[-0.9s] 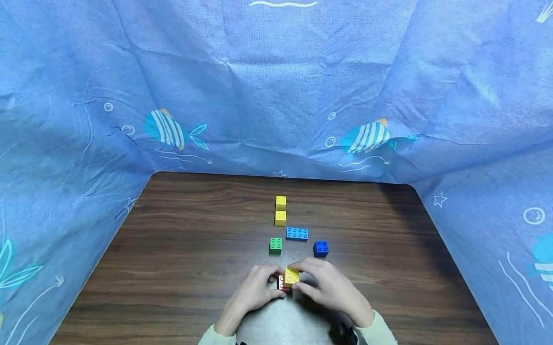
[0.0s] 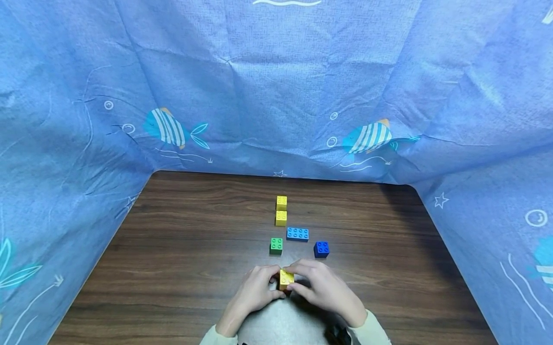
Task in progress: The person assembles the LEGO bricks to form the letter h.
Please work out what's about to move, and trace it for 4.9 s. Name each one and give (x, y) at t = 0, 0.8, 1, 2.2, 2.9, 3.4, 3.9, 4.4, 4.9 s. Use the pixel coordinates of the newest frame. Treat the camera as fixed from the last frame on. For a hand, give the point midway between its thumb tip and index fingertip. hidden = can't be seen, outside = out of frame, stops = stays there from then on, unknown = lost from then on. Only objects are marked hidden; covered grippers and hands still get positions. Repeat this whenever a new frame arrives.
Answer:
yellow square brick: (287, 279) (286, 279) (286, 279) (286, 280) (287, 280) (287, 280) (287, 281) (287, 280) (274, 276)
left hand: (284, 291) (285, 291) (285, 291) (285, 293) (287, 288) (287, 289) (284, 289) (284, 290) (272, 285)
right hand: (286, 281) (285, 281) (286, 281) (286, 284) (285, 284) (286, 284) (313, 246) (318, 248) (318, 248)

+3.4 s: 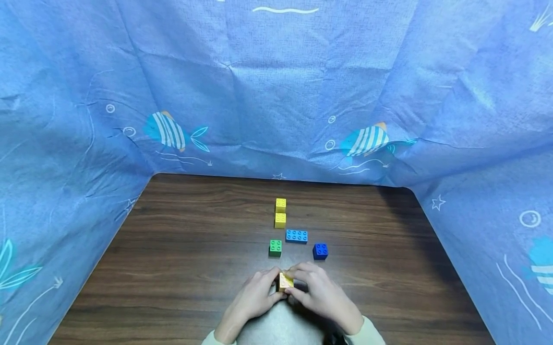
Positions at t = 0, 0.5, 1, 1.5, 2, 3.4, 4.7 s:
yellow square brick: (286, 281) (286, 282) (286, 281) (273, 277) (217, 254) (213, 256) (213, 256)
green square brick: (275, 247) (275, 247) (275, 247) (275, 247) (275, 247) (275, 247) (284, 270)
left hand: (286, 290) (283, 290) (283, 291) (271, 286) (218, 260) (266, 245) (283, 274)
right hand: (285, 285) (312, 247) (317, 249) stops

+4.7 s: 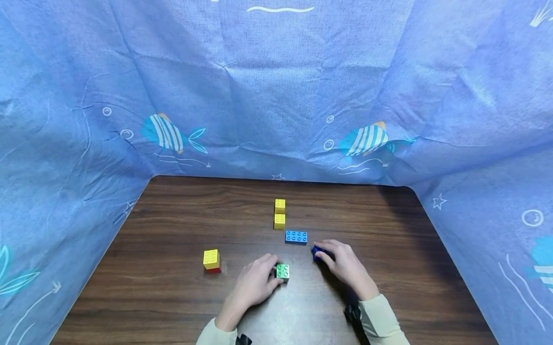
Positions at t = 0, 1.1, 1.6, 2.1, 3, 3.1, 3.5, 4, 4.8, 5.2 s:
green square brick: (283, 272) (286, 284) (286, 283) (287, 283) (283, 288) (282, 288) hidden hidden hidden hidden
dark blue square brick: (318, 252) (319, 253) (318, 256) (305, 266) (288, 278) stops
left hand: (282, 275) (286, 289) stops
right hand: (316, 250) (318, 252) (317, 254) (303, 268) (284, 282) stops

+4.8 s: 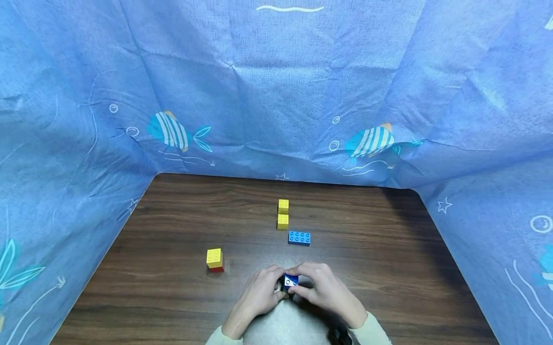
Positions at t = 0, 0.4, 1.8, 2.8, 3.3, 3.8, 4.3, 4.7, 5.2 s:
red square brick: (216, 269) (216, 269) (216, 269) (218, 269) (218, 269) (234, 270) (272, 277) (280, 278) hidden
yellow square brick: (214, 258) (214, 258) (214, 258) (214, 258) (215, 258) (231, 257) (270, 264) (277, 265) (286, 267)
dark blue square brick: (291, 282) (291, 282) (292, 281) (315, 267) stops
left hand: (287, 288) (287, 289) (287, 290) (231, 249) (211, 256) (232, 259) (272, 267) (281, 268) (289, 271)
right hand: (287, 285) (287, 286) (288, 285) (312, 269) stops

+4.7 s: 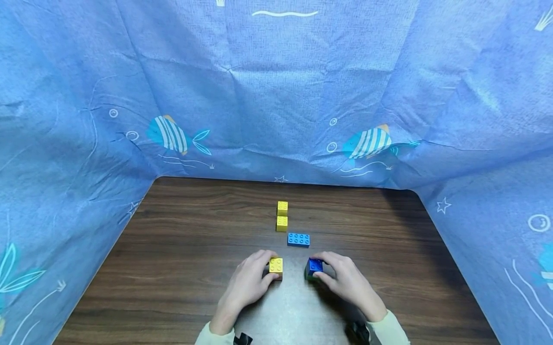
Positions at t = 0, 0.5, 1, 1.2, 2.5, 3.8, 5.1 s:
yellow square brick: (276, 266) (285, 269) (286, 269) (285, 268) (285, 268) (294, 265) (297, 270)
long light blue brick: (298, 240) (298, 240) (298, 240) (298, 240) (298, 239) (312, 244) (303, 261)
left hand: (279, 269) (287, 272) (287, 273) (287, 273) (287, 274) (296, 267) (297, 266)
right hand: (312, 268) (312, 268) (312, 263) (320, 240) (296, 242) (309, 247) (302, 264)

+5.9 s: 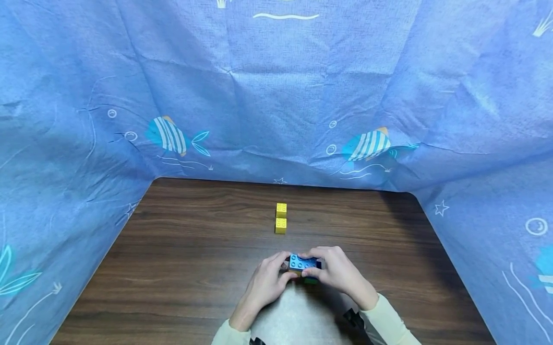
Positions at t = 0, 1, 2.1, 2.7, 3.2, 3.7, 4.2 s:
yellow square brick: (296, 272) (296, 273) hidden (300, 274) (315, 269) (317, 273) (318, 273)
green square brick: (311, 281) (311, 281) hidden hidden (330, 277) stops
dark blue square brick: (319, 266) (319, 266) (319, 272) (322, 269) (342, 266) stops
long light blue brick: (303, 263) (303, 264) (303, 265) (306, 263) (327, 259) stops
left hand: (297, 270) (297, 271) (297, 272) (295, 270) (282, 256) (276, 228) (281, 224)
right hand: (300, 268) (300, 269) (299, 269) (305, 264) (325, 262) (327, 266) (331, 264)

